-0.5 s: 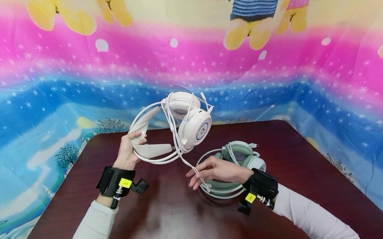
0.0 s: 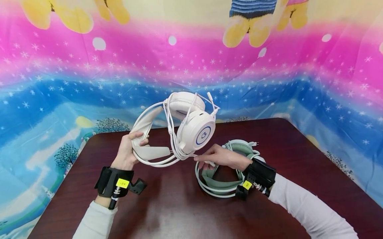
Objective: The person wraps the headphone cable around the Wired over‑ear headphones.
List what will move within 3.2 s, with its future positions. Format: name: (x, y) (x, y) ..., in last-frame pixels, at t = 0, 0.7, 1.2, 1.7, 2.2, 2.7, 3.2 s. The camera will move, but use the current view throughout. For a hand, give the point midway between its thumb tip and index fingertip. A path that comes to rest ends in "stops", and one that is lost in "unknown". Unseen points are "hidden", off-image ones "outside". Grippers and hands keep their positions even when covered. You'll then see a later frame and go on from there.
white over-ear headphones with cable: (178, 129) (184, 137) (188, 141) (187, 140) (181, 147) (175, 163) (168, 168)
left hand: (143, 129) (150, 131) (155, 135) (154, 138) (149, 147) (149, 164) (143, 167)
right hand: (199, 165) (206, 149) unknown

